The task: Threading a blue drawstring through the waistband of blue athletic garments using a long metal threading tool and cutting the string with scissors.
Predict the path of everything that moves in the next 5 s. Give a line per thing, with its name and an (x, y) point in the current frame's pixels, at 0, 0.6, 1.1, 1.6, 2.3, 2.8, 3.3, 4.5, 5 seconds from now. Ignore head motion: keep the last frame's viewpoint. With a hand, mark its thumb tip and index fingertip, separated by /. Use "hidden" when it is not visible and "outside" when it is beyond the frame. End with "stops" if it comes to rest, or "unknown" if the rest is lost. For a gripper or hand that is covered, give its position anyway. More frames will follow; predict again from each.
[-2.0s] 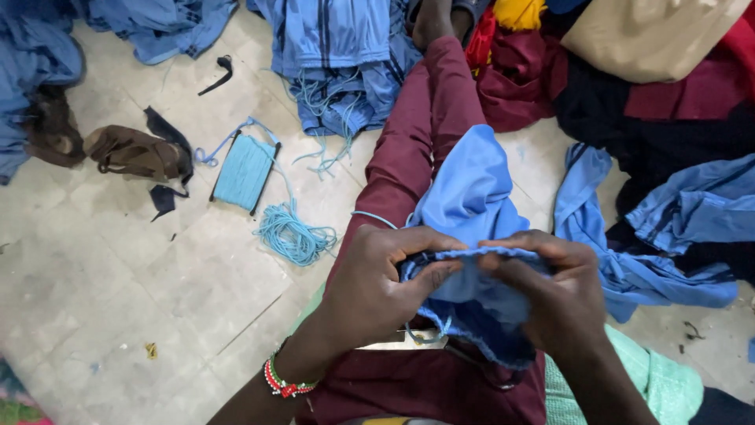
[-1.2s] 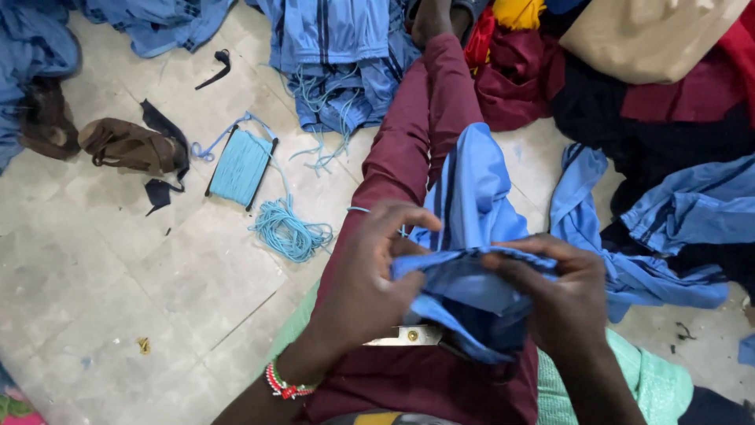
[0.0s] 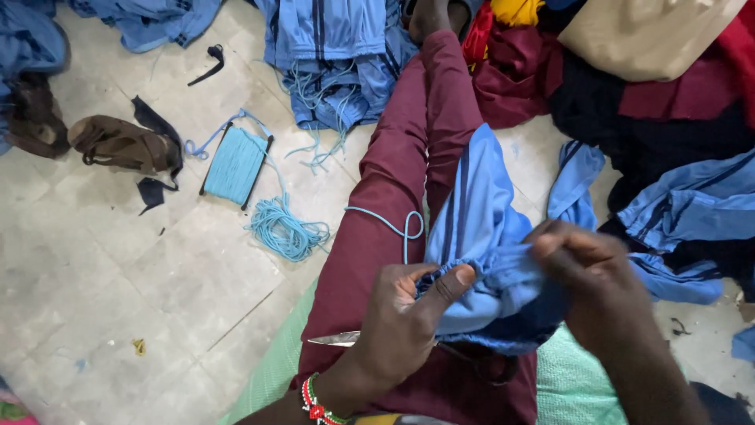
blue shorts with navy stripes: (484, 248) (465, 244) (468, 232) (471, 236) (483, 252) (485, 247) (475, 236) (476, 253) (470, 248)
left hand: (470, 267)/(430, 312) (406, 240)/(371, 283) (476, 268)/(464, 240) (491, 281)/(451, 316) (440, 272)/(402, 313) (472, 282)/(436, 318) (433, 217)/(424, 236) (459, 252)/(457, 240) (430, 284)/(448, 248)
right hand: (537, 243)/(528, 266) (713, 197)/(706, 208) (490, 200)/(485, 212) (539, 181)/(525, 207) (523, 202)/(514, 206) (530, 248)/(511, 214) (520, 324)/(510, 161) (513, 237)/(509, 231) (456, 264)/(456, 251)

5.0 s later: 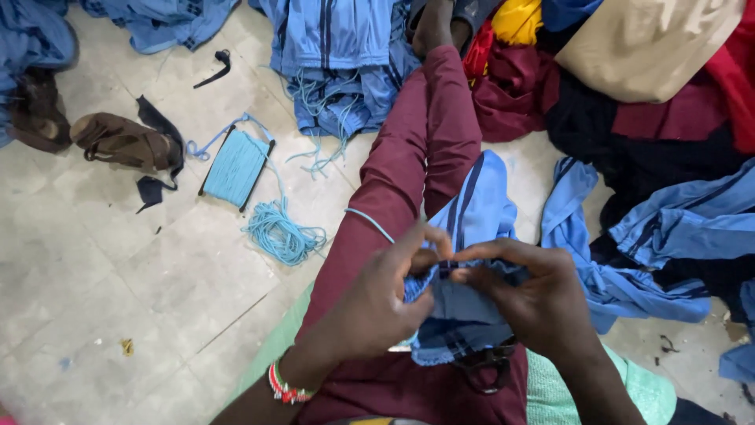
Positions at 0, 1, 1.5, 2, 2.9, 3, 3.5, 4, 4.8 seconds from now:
blue shorts with navy stripes: (470, 260) (469, 256) (482, 263) (482, 252) (472, 257) (470, 258) (477, 274) (485, 253) (487, 256)
left hand: (429, 294)/(448, 258) (398, 282)/(435, 265) (467, 291)/(461, 303) (471, 292)/(459, 312) (458, 263)/(429, 305) (458, 267)/(427, 310) (453, 268)/(403, 314) (433, 239)/(430, 277) (420, 278)/(462, 258)
right hand: (456, 275)/(456, 263) (483, 249)/(493, 252) (501, 257)/(520, 270) (475, 269)/(489, 285) (506, 253)/(504, 292) (500, 263)/(506, 297) (513, 286)/(503, 270) (525, 290)/(525, 135) (512, 244)/(534, 250)

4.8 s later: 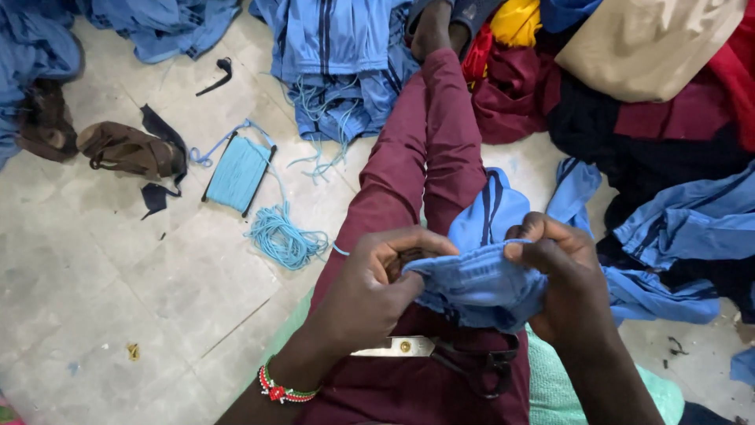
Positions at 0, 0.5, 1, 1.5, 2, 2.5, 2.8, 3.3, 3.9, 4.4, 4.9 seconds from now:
blue shorts with navy stripes: (484, 260) (479, 275) (491, 238) (465, 240) (471, 262) (445, 274) (450, 279) (460, 289) (430, 298) (430, 298) (452, 259)
long metal threading needle: hidden (455, 278) (490, 246) (522, 218) (571, 192) (521, 201) (512, 236) (520, 246) (473, 252) (487, 221) hidden
light blue drawstring cord: (341, 250) (341, 250) (341, 250) (341, 250) (395, 218) (454, 243) (450, 282) (467, 279) (413, 284) (435, 263) (379, 212)
left hand: (416, 283)/(459, 262) (471, 259)/(471, 257) (437, 200)/(446, 192) (483, 250)/(453, 210) (451, 275)/(437, 301) (416, 338)/(385, 352) (448, 258)/(462, 238) (458, 259)/(457, 261) (421, 247)/(425, 223) (434, 269)/(432, 263) (367, 262)/(383, 246)
right hand: (508, 248)/(530, 254) (496, 260)/(499, 272) (440, 249)/(418, 234) (532, 204)/(482, 211) (593, 173)/(567, 195) (557, 164)/(534, 191) (557, 178)/(528, 222) (562, 188)/(533, 233) (512, 206)/(491, 244) (502, 202)/(498, 235) (391, 301)/(431, 276)

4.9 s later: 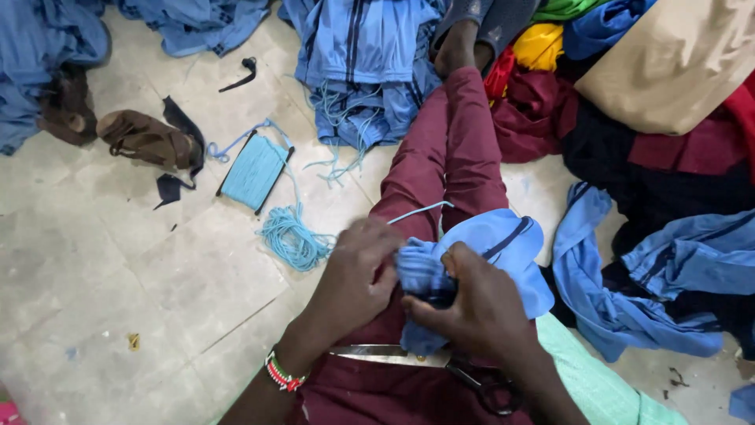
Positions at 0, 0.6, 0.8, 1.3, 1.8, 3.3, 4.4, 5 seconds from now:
blue shorts with navy stripes: (472, 266) (490, 248) (488, 244) (475, 219) (457, 213) (500, 199) stops
black-handled tailor scissors: (431, 357) (431, 357) (431, 357) (431, 357) (431, 357) (431, 361) (349, 344) (441, 381)
light blue drawstring cord: (413, 213) (417, 198) (389, 210) (349, 226) (349, 224) (403, 240) (278, 294) (439, 334)
left hand: (388, 263)/(406, 248) (442, 201)/(455, 183) (471, 218)/(453, 215) (334, 179)/(327, 197) (286, 177)/(271, 219) (398, 246)/(402, 265) (294, 307)/(305, 328) (495, 360)/(502, 347)
right hand: (408, 304)/(449, 282) (516, 228)/(530, 225) (503, 220)/(504, 210) (607, 230)/(648, 240) (621, 241)/(640, 254) (491, 403)/(486, 382) outside/(429, 360) (478, 347)/(519, 342)

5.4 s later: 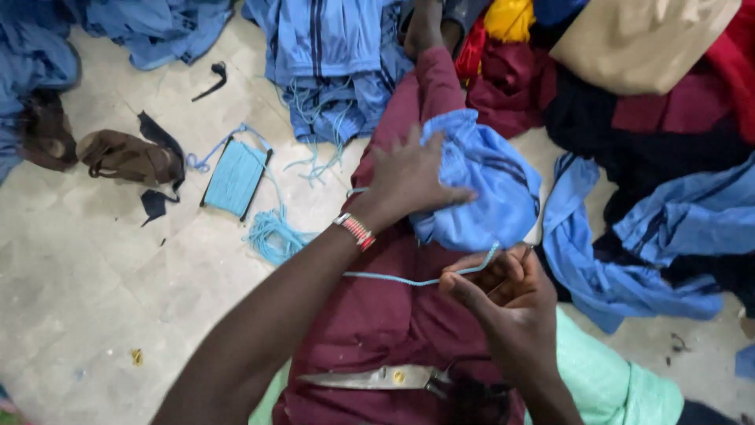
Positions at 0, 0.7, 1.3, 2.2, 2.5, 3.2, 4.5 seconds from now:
blue shorts with navy stripes: (478, 183) (350, 46) stops
long metal threading needle: hidden hidden (502, 236) (450, 273) (420, 289) (434, 264) (438, 275)
light blue drawstring cord: (419, 282) (415, 208) (408, 223) (412, 236) (450, 303) (444, 291) (446, 277)
left hand: (479, 198)/(440, 133) (415, 16)/(413, 35) (457, 261)/(456, 249) (420, 260)/(422, 260) (426, 257)/(429, 235) (436, 268)/(442, 251) (441, 278)/(446, 264)
right hand: (448, 279)/(501, 280) (446, 197)/(497, 198) (491, 216)/(501, 232) (492, 246)/(496, 225) (488, 264)/(487, 262) (452, 266)/(453, 262) (445, 290)/(444, 270)

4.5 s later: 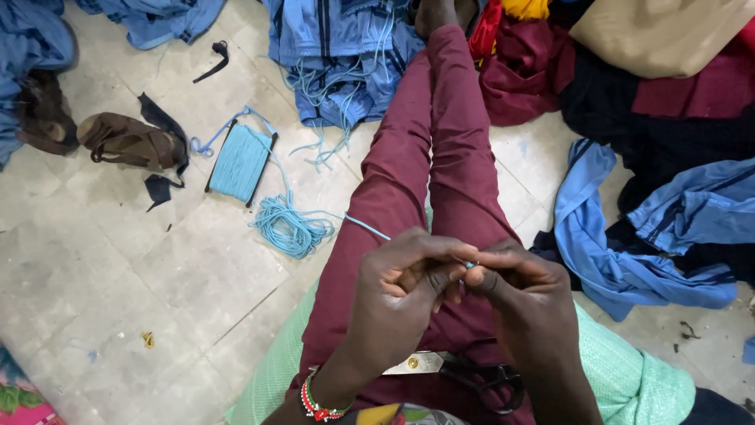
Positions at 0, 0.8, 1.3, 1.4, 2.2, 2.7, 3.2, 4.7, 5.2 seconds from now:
long metal threading needle: (462, 262) (447, 264) (441, 266) (439, 266) hidden hidden hidden hidden hidden
light blue drawstring cord: (468, 264) (384, 235) (492, 264) (490, 261) (463, 259) (455, 278) (442, 260) (460, 293) (484, 361)
left hand: (466, 266)/(471, 252) (442, 263)/(452, 266) (468, 279)/(475, 272) (452, 270)/(462, 265) (456, 265)/(458, 272) (449, 290)/(447, 288) (438, 265)/(442, 268) (492, 261)/(485, 211) (504, 349)/(474, 327)
right hand: (467, 278)/(465, 257) (449, 279)/(462, 268) (538, 258)/(553, 270) (610, 254)/(640, 267) (448, 284)/(443, 280) (436, 303)/(449, 313) (448, 309)/(452, 316) (521, 269)/(509, 279) (594, 272)/(625, 270)

